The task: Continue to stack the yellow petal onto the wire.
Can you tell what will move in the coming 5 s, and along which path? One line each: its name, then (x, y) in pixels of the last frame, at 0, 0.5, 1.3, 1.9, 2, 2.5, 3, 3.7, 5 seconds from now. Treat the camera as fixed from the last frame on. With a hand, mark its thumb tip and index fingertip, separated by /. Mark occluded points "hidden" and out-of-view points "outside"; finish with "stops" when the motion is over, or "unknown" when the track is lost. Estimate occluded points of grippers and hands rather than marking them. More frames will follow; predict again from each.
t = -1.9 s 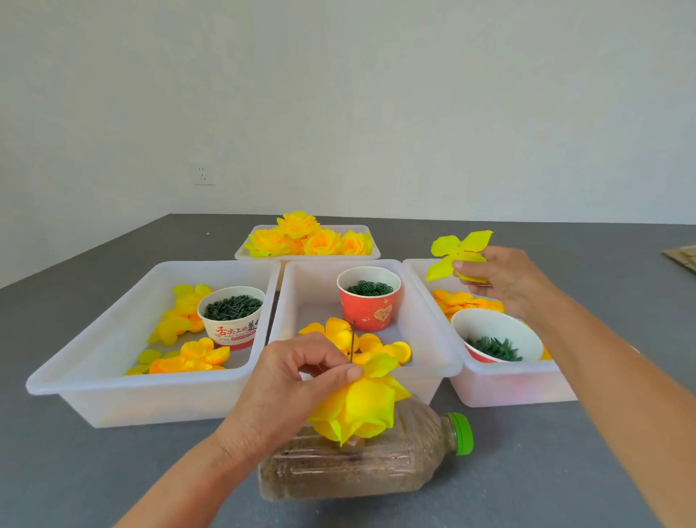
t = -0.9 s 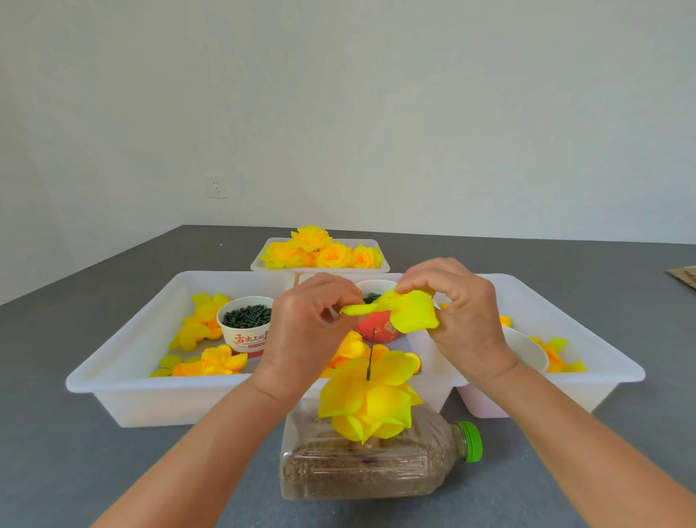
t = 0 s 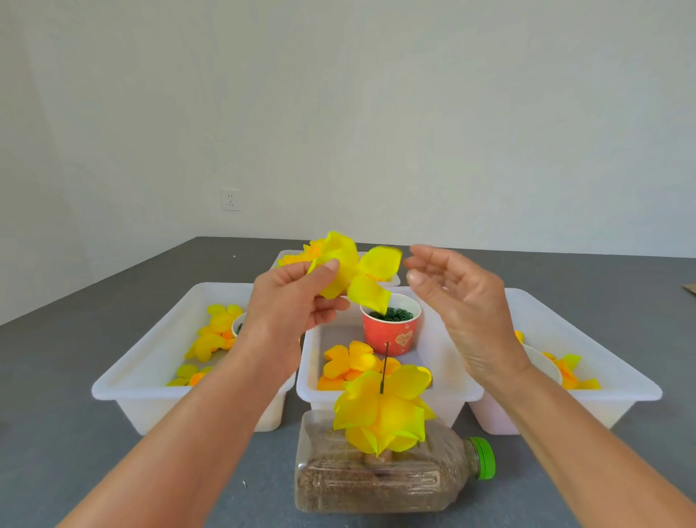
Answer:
yellow-green petal layer: (355, 270) (377, 295) (380, 340) (379, 344) (380, 346) (385, 347) (376, 348) (385, 321) (384, 359)
left hand: (336, 262)/(346, 275) (363, 280)/(373, 289) (365, 339)/(372, 340) (372, 338)/(375, 344) (371, 338)/(376, 344) (376, 343)/(370, 348) (375, 326)/(362, 328) (349, 343)/(350, 336) (387, 334)/(373, 325)
right hand: (404, 277)/(409, 247) (389, 303)/(381, 276) (396, 324)/(388, 312) (394, 343)/(387, 329) (393, 343)/(386, 332) (394, 347)/(394, 310) (398, 345)/(390, 334) (399, 326)/(393, 318) (386, 342)/(390, 337)

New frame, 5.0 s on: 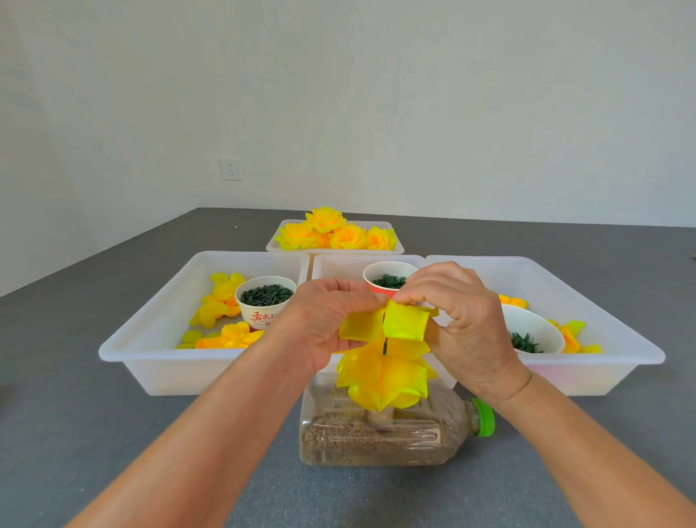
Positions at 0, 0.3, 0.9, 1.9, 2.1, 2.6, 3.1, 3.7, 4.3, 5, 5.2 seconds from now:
yellow-green petal layer: (388, 321) (385, 314) (386, 316) (395, 296) (395, 303) (394, 303) (396, 302) (383, 322) (377, 339) (377, 351) (376, 348)
left hand: (391, 297)/(377, 288) (395, 290)/(379, 280) (389, 301)/(381, 289) (378, 286)/(381, 289) (382, 292)/(386, 296) (378, 289)/(383, 292) (379, 287)/(384, 287) (378, 304)/(378, 296) (377, 316)/(376, 302) (375, 333)/(372, 312) (375, 333)/(371, 309)
right hand: (390, 305)/(394, 300) (396, 308)/(398, 299) (405, 309)/(402, 301) (396, 301)/(388, 292) (398, 305)/(391, 295) (397, 308)/(387, 291) (403, 308)/(391, 288) (395, 322)/(386, 314) (399, 330)/(392, 332) (393, 342)/(387, 343) (394, 337)/(388, 341)

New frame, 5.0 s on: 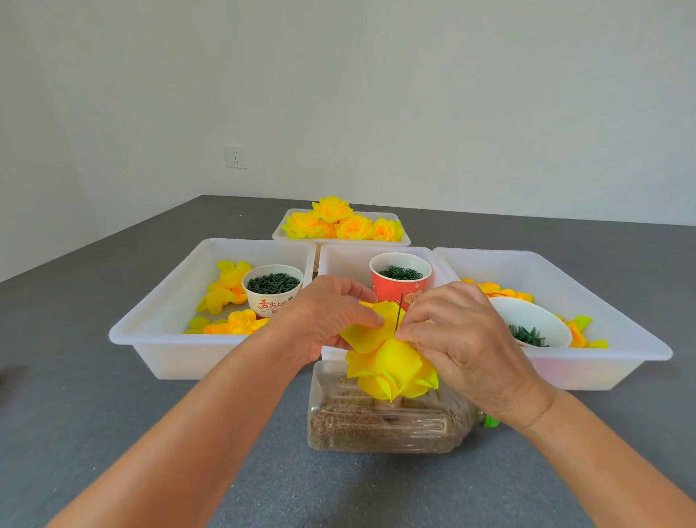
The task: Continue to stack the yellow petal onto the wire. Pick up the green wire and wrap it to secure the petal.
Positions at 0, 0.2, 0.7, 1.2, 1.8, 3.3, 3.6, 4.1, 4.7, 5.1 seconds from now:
yellow-green petal layer: (387, 340) (386, 337) (391, 340) (395, 350) (392, 364) hidden hidden hidden hidden hidden
green star-shaped calyx: hidden hidden hidden hidden hidden hidden hidden (518, 317) (472, 288) (419, 292)
left hand: (385, 322)/(382, 301) (385, 322)/(381, 299) (385, 336)/(383, 312) (404, 335)/(407, 325) (396, 350)/(391, 349) (400, 347)/(391, 353) (402, 346)/(392, 350) stops
right hand: (404, 331)/(397, 333) (405, 327)/(398, 330) (412, 343)/(399, 344) (393, 332)/(394, 330) (392, 349)/(392, 353) (532, 324)/(538, 319) (536, 324)/(535, 320) (521, 316)/(525, 311) (468, 301)/(470, 276) (424, 307)/(420, 278)

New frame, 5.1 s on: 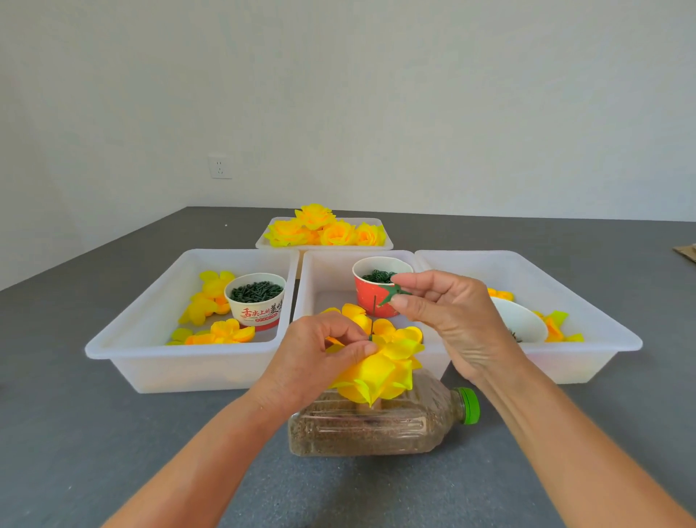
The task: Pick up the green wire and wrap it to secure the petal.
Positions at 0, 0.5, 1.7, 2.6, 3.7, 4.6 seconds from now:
green star-shaped calyx: (390, 293) (372, 283) (370, 311) (367, 338) (374, 352) (371, 350)
left hand: (375, 347)/(370, 349) (375, 345)/(370, 348) (376, 344)/(372, 347) (369, 346)/(369, 324) (362, 346)/(370, 345) (368, 347)/(366, 341)
right hand: (395, 307)/(391, 280) (377, 299)/(375, 274) (367, 313)/(369, 293) (361, 343)/(366, 343) (364, 348)/(362, 346) (363, 351)/(368, 347)

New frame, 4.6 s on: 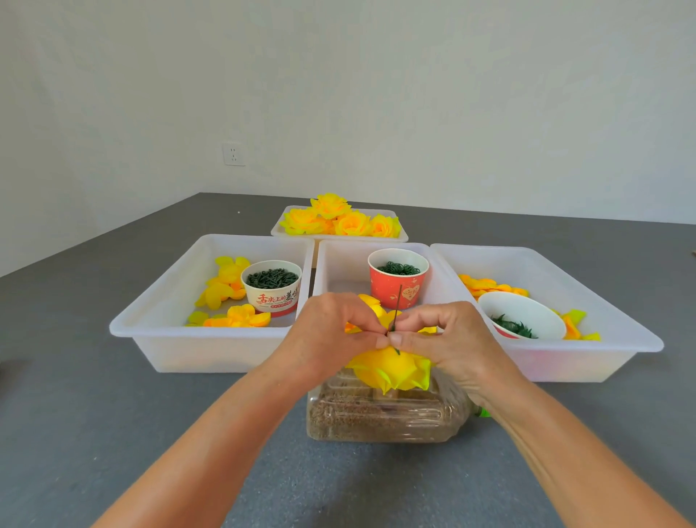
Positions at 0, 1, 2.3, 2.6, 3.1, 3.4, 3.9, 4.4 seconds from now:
layered yellow flower: (391, 359) (387, 359) (381, 358) (382, 358) (378, 354) (377, 355) (391, 360) (389, 361)
left hand: (390, 336)/(387, 330) (401, 306)/(403, 308) (407, 309)/(401, 317) stops
right hand: (384, 340)/(391, 336) (381, 338)/(383, 335) (381, 332)/(391, 349) (380, 324)/(387, 323) (377, 323)/(397, 348) (383, 324)/(393, 337) (378, 344)/(380, 330) (372, 344)/(374, 329)

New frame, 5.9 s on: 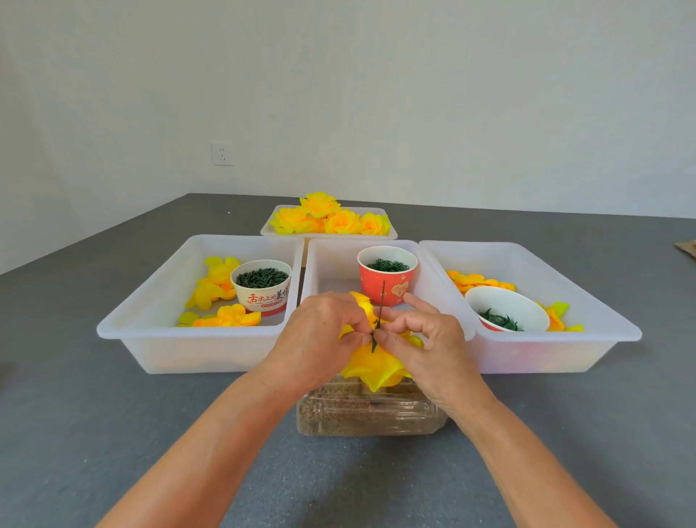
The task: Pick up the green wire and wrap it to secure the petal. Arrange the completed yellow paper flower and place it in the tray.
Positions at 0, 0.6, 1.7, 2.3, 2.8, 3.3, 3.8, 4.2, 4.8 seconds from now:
layered yellow flower: (376, 357) (378, 346) (376, 308) (405, 262) (409, 256) (385, 233) (361, 221) (360, 233) (355, 246)
green star-shaped calyx: (374, 336) (373, 331) (380, 288) hidden hidden hidden hidden hidden hidden
left hand: (368, 330)/(371, 331) (349, 302)/(356, 305) (386, 335)/(389, 321) (386, 337)/(386, 338) (370, 238)/(366, 242) (373, 225)/(370, 225) (334, 190)/(343, 199) (334, 214)/(335, 228) (338, 234)/(344, 233)
right hand: (370, 335)/(371, 341) (369, 322)/(372, 326) (377, 278)/(377, 278) (412, 243)/(410, 245) (411, 248)/(391, 248) (385, 249)/(386, 244) (357, 237)/(357, 227) (357, 248)/(359, 246) (362, 256)/(362, 256)

